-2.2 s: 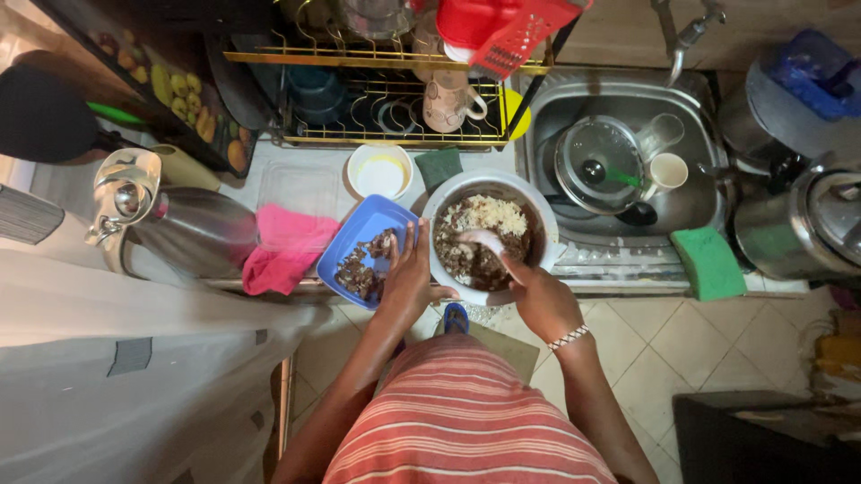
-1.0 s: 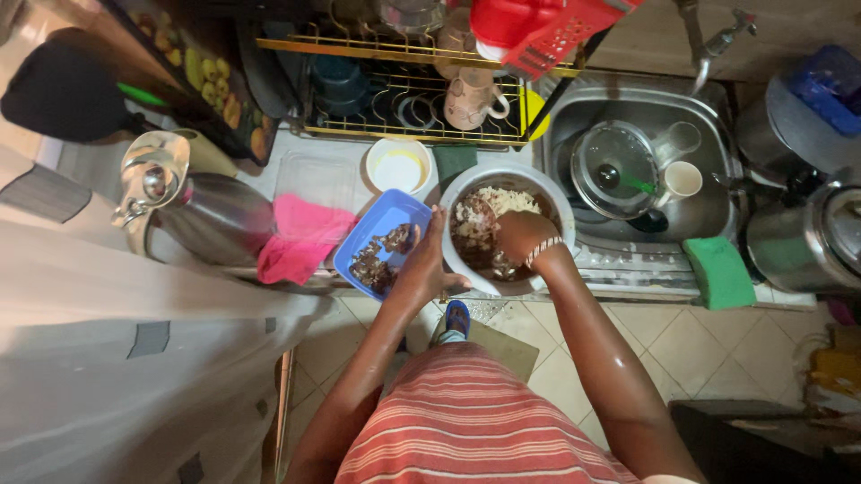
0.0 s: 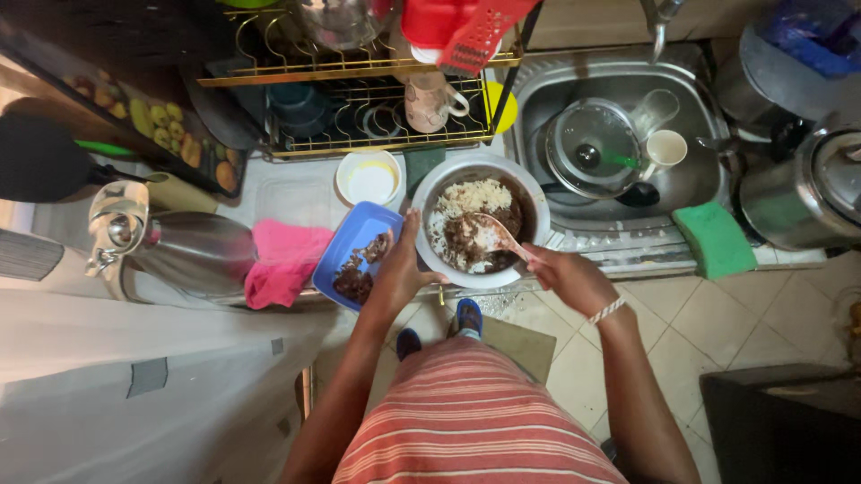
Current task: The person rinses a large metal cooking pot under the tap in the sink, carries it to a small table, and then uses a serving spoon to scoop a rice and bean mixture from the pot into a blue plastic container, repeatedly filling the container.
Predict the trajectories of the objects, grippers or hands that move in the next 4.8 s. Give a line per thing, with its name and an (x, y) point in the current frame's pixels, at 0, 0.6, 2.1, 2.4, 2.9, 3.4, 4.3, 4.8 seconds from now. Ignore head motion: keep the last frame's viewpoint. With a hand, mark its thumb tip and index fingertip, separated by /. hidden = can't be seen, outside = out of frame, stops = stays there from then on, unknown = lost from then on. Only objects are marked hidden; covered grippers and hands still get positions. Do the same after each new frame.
white and pink serving spoon: (503, 238) (495, 225) (469, 253) (474, 256) (480, 253) (410, 260) (365, 241) (375, 247)
left hand: (448, 282)/(411, 208) (446, 281)/(408, 206) (446, 290)/(409, 212) (445, 290)/(407, 213) (437, 283)/(396, 213) (291, 266)/(286, 233) (286, 292)/(291, 250) (293, 289)/(291, 246)
right hand: (534, 269)/(523, 245) (535, 274)/(519, 241) (495, 287)/(482, 265) (507, 281)/(496, 264) (509, 278)/(497, 262) (447, 293)/(439, 272) (414, 309)/(384, 267) (415, 318)/(395, 278)

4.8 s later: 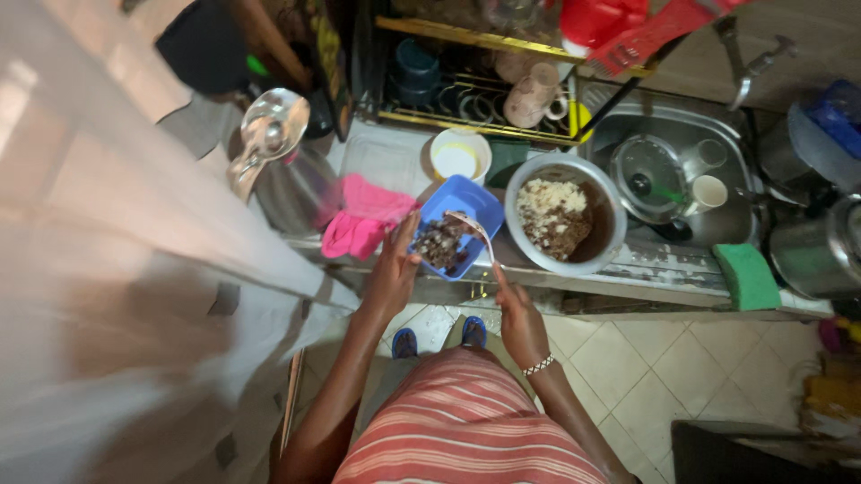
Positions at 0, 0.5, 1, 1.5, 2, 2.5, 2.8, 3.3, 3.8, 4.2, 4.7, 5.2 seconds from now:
white and pink serving spoon: (478, 230) (578, 241) (595, 232) (598, 231) (596, 235) (583, 250) (583, 224) (552, 247) (547, 256) (568, 255) (578, 249) (509, 239)
left hand: (419, 252)/(410, 214) (491, 265)/(476, 215) (533, 277)/(515, 208) (543, 284)/(517, 201) (549, 283)/(518, 202) (546, 287)/(518, 204) (543, 289)/(515, 206) (546, 288)/(517, 203) (542, 288)/(515, 204) (543, 288)/(514, 203) (544, 247)/(502, 186) (413, 246)/(382, 190)
right hand: (505, 303)/(496, 261) (583, 286)/(594, 260) (606, 288)/(610, 257) (614, 283)/(612, 253) (624, 282)/(610, 254) (617, 286)/(595, 266) (603, 271)/(592, 241) (573, 288)/(561, 265) (567, 279)/(553, 261) (594, 279)/(578, 264) (605, 280)/(588, 263) (549, 274)/(532, 256)

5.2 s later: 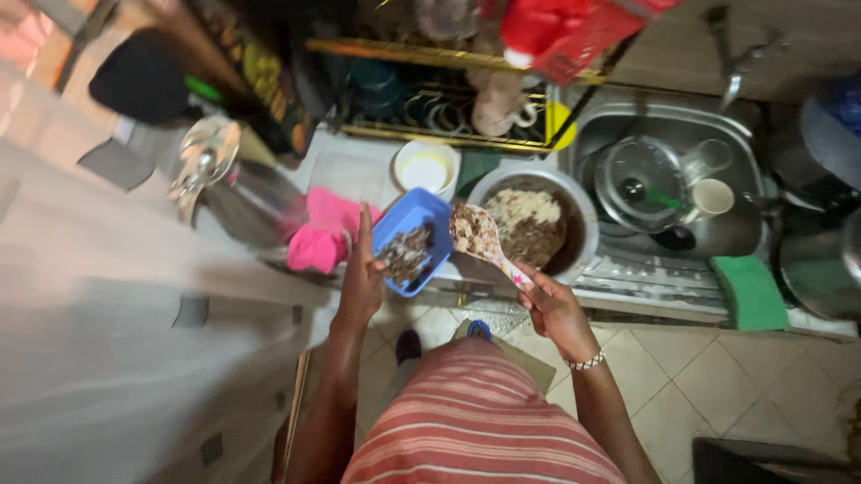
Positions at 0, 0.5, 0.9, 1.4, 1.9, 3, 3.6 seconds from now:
white and pink serving spoon: (491, 250) (428, 257) (417, 245) (420, 246) (425, 249) (556, 253) (524, 261)
left hand: (383, 261)/(363, 208) (351, 280)/(333, 228) (363, 290)/(343, 232) (372, 288)/(350, 231) (375, 290)/(355, 231) (504, 304)/(472, 211) (504, 303)/(470, 212)
right hand: (529, 284)/(515, 266) (452, 297)/(445, 268) (457, 304)/(434, 266) (463, 310)/(439, 271) (456, 316)/(446, 277) (577, 296)/(568, 267) (550, 309)/(538, 277)

